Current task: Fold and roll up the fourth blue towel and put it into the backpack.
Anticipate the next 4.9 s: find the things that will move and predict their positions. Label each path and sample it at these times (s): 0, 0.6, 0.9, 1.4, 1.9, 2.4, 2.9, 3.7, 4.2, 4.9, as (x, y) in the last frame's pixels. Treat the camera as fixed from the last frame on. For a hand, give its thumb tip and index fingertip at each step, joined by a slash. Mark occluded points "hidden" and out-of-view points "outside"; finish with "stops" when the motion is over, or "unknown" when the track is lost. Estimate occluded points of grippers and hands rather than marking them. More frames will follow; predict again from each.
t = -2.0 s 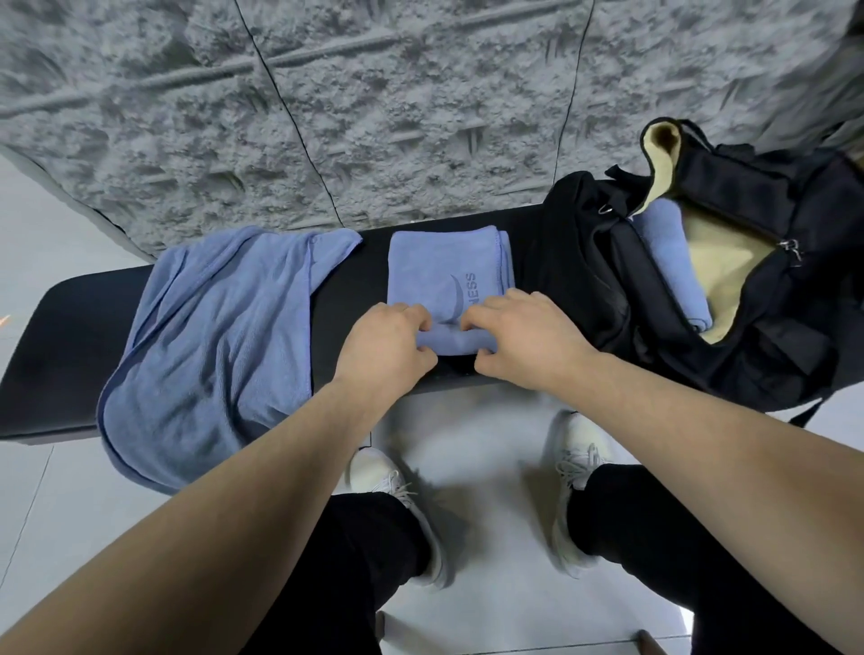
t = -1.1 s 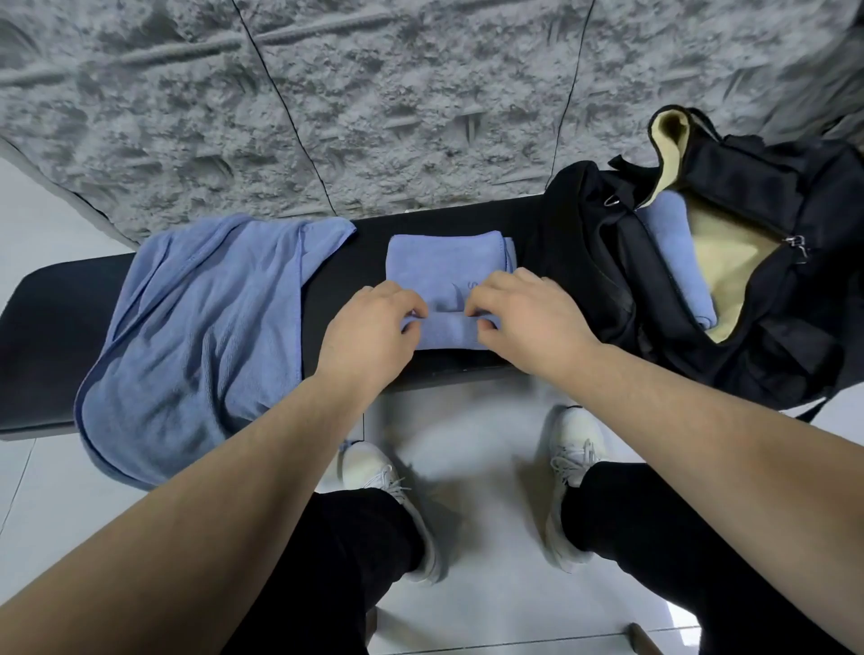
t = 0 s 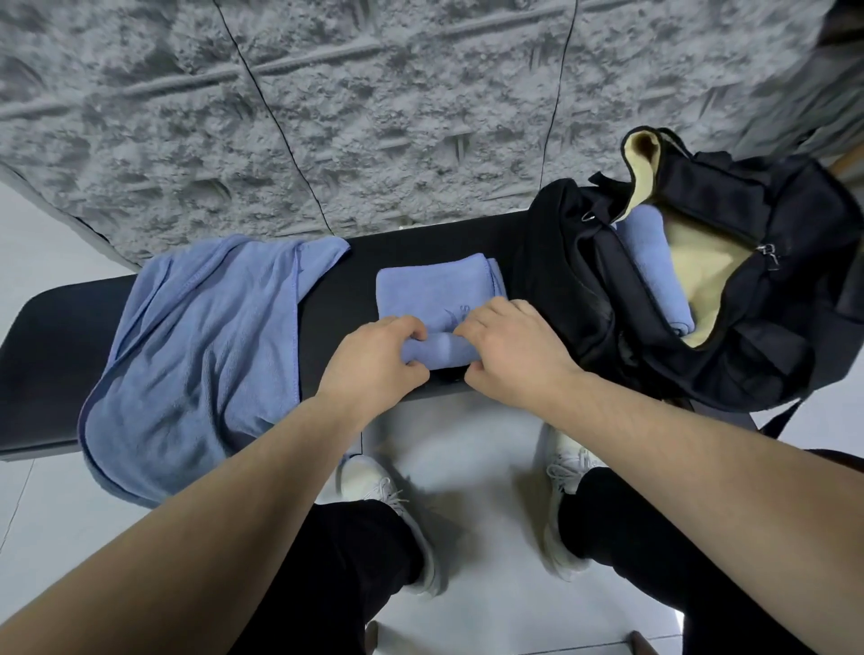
blue towel: (440, 316) (437, 311) (436, 310) (443, 314) (441, 322) (438, 324) (441, 334) (433, 339) (442, 339) (450, 356)
left hand: (416, 360)/(423, 337) (412, 347)/(417, 327) (422, 355)/(427, 323) (423, 347)/(424, 342) (427, 356)/(432, 337) (418, 352)/(430, 338) (430, 349)/(421, 357) (416, 360)/(431, 340) (420, 345)/(426, 329) (428, 366)/(444, 332)
right hand: (482, 361)/(467, 341) (471, 343)/(451, 327) (464, 332)/(451, 317) (469, 355)/(435, 330) (455, 355)/(448, 344) (457, 331)/(442, 326) (462, 358)/(437, 326) (457, 344)/(456, 331) (473, 359)/(451, 328) (456, 361)/(469, 345)

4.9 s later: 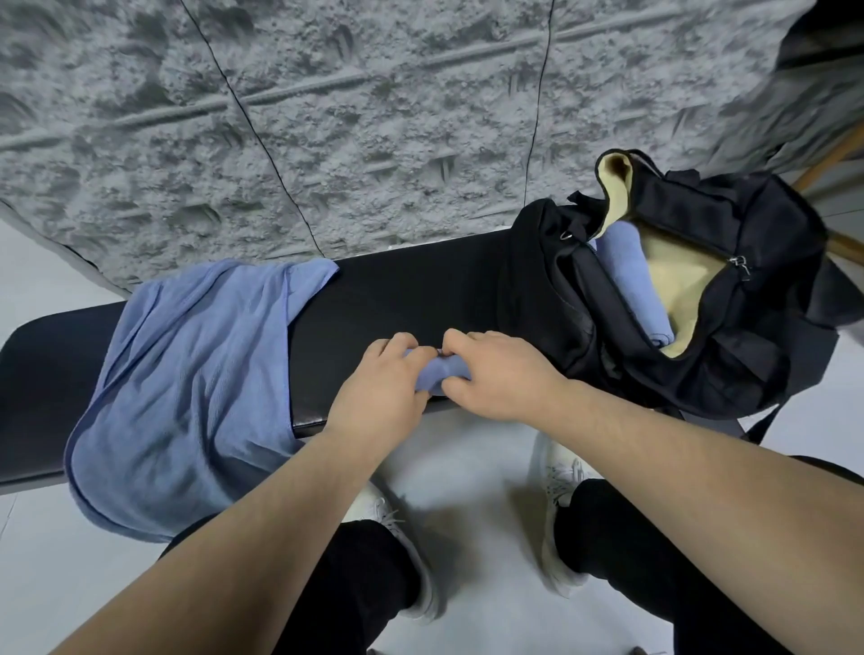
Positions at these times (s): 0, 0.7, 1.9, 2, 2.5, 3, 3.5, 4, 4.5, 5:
blue towel: (439, 373) (440, 366) (438, 352) (436, 349) (439, 326) (432, 328) (434, 368) (531, 313) (644, 270) (710, 291)
left hand: (418, 383)/(432, 350) (428, 368)/(433, 326) (426, 360)/(427, 314) (424, 357)/(424, 311) (423, 317)/(411, 269) (447, 308)/(398, 293) (433, 293)/(412, 292) (539, 228)/(542, 249) (641, 208)/(608, 200) (699, 307)/(678, 322)
right hand: (445, 378)/(457, 362) (472, 379)/(446, 344) (456, 376)/(453, 339) (461, 375)/(456, 341) (455, 371)/(450, 301) (439, 387)/(449, 305) (444, 376)/(443, 324) (531, 252)/(514, 228) (666, 225)/(635, 249) (731, 249)/(704, 251)

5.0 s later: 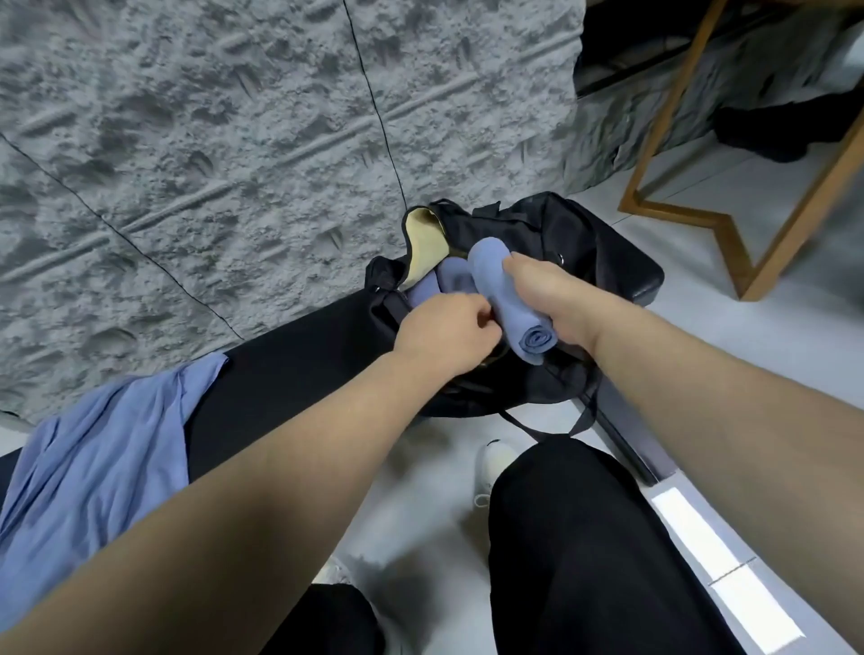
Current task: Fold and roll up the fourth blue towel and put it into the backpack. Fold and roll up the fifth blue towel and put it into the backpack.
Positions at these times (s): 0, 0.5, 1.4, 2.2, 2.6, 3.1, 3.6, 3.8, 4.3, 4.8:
blue towel: (510, 300) (498, 281) (489, 286) (483, 284) (486, 281) (487, 294) stops
blue towel with lettering: (97, 473) (97, 473) (97, 473) (97, 473) (97, 473) (97, 473) (97, 473) (97, 473) (97, 473) (107, 511)
left hand: (488, 318)/(477, 335) (525, 372)/(535, 366) (485, 358)/(511, 332) (499, 351)/(521, 317) (506, 352)/(523, 323) (447, 379)/(467, 335) (280, 442)/(294, 403) (236, 473)/(249, 437) (126, 505)/(114, 479) (44, 506)/(27, 498)
right hand: (507, 265)/(503, 268) (493, 259)/(487, 273) (499, 272)/(504, 292) (483, 288)/(490, 298) (497, 288)/(513, 269) (443, 298)/(429, 296) (274, 384)/(265, 390) (240, 413)/(233, 419) (201, 460)/(196, 462) (184, 473)/(179, 472)

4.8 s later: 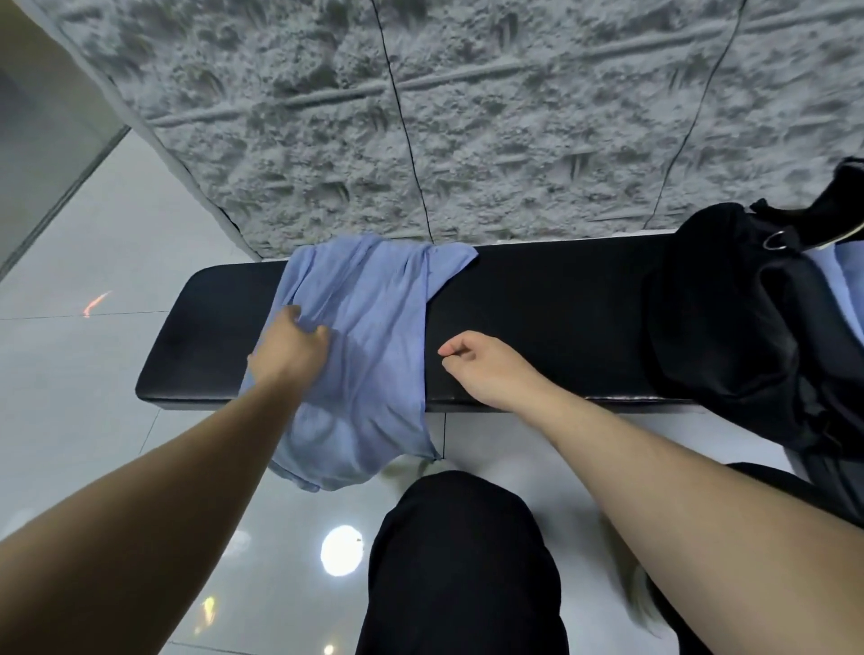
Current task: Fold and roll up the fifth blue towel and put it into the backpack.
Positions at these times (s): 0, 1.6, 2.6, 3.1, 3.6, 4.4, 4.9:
blue towel with lettering: (358, 354) (534, 321) (522, 322) (512, 328) (509, 339) (520, 333) (522, 333)
left hand: (318, 327)/(300, 311) (502, 266)/(511, 272) (482, 222)/(480, 232) (444, 231)/(444, 237) (460, 260)/(461, 267) (487, 345)/(492, 331) (447, 310)/(443, 305)
right hand: (448, 355)/(438, 352) (597, 242)/(613, 205) (589, 250)/(592, 209) (606, 247)/(628, 209) (592, 272)/(603, 242) (589, 299)/(581, 290) (601, 316)/(589, 304)

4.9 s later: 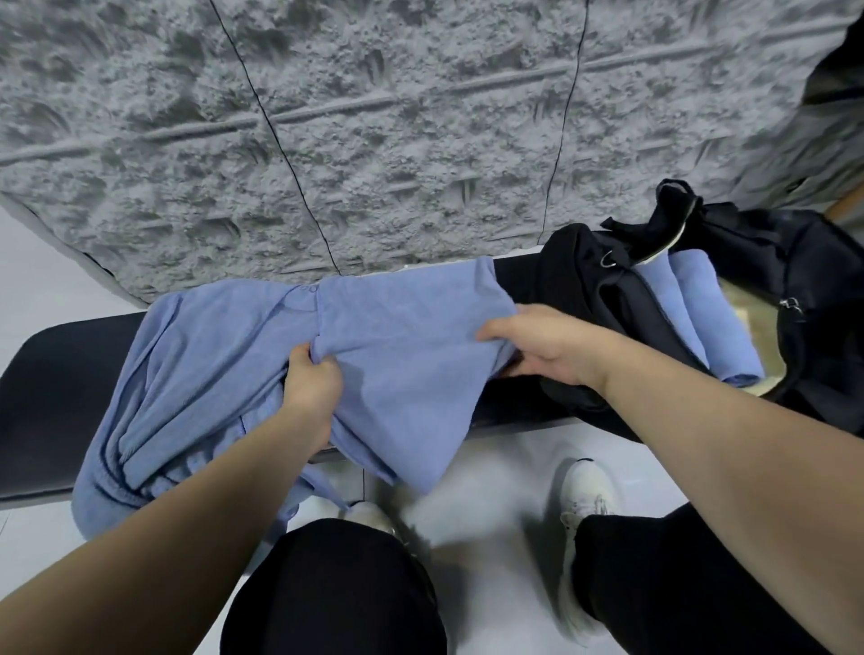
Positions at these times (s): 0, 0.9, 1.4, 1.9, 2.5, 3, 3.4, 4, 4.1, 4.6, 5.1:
blue towel with lettering: (408, 365) (412, 363) (418, 354) (421, 347) (422, 344) (435, 362) (441, 357) (452, 362) (448, 361) (457, 366) (456, 370)
left hand: (327, 350)/(326, 344) (395, 447)/(394, 426) (378, 374)/(383, 370) (405, 401)/(404, 395) (383, 396)/(400, 386) (374, 393)/(399, 391) (376, 436)/(369, 437) (432, 467)/(405, 442) (401, 454)/(374, 452) (370, 438)/(372, 439) (396, 464)/(386, 462)
right hand: (476, 341)/(465, 329) (489, 438)/(468, 405) (472, 371)/(462, 369) (474, 388)/(476, 388) (513, 391)/(488, 390) (510, 387)/(509, 382) (541, 419)/(538, 428) (509, 463)/(492, 404) (539, 435)/(536, 429) (570, 443)/(535, 419) (568, 466)/(551, 453)

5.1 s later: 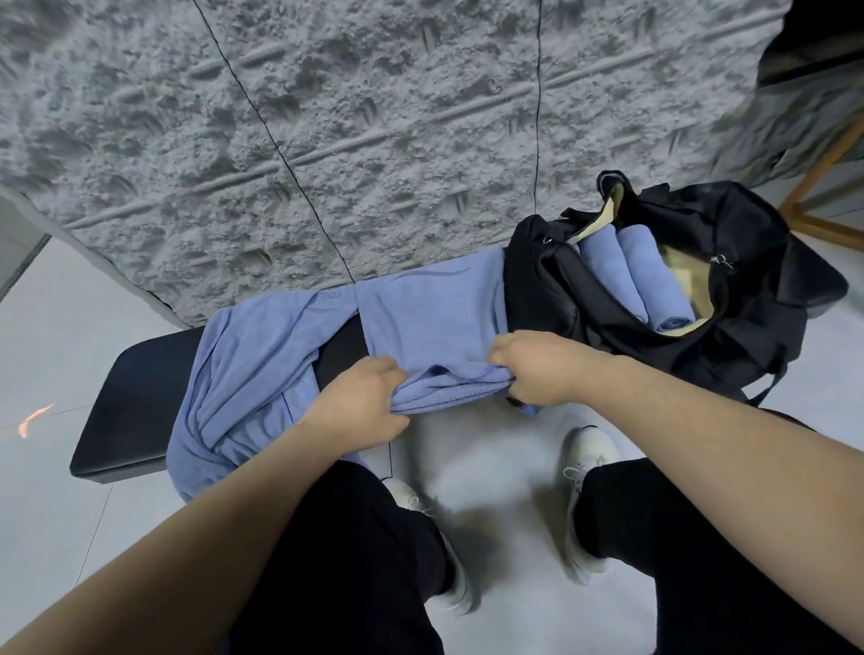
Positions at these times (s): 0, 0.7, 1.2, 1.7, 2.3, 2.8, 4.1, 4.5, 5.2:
blue towel with lettering: (436, 332) (436, 356) stops
left hand: (398, 408)/(388, 403) (425, 405)/(386, 397) (364, 339)/(365, 345) (356, 320)/(351, 320) (350, 299)/(349, 298) (348, 296)/(345, 300) (373, 274)/(380, 276) (392, 283)/(395, 289) (424, 298)/(427, 294)
right hand: (530, 399)/(514, 389) (470, 397)/(509, 378) (482, 322)/(494, 326) (481, 309)/(489, 316) (481, 264)/(480, 263) (473, 276)/(473, 273) (465, 269)/(462, 268) (436, 263)/(435, 261) (441, 279)/(426, 288)

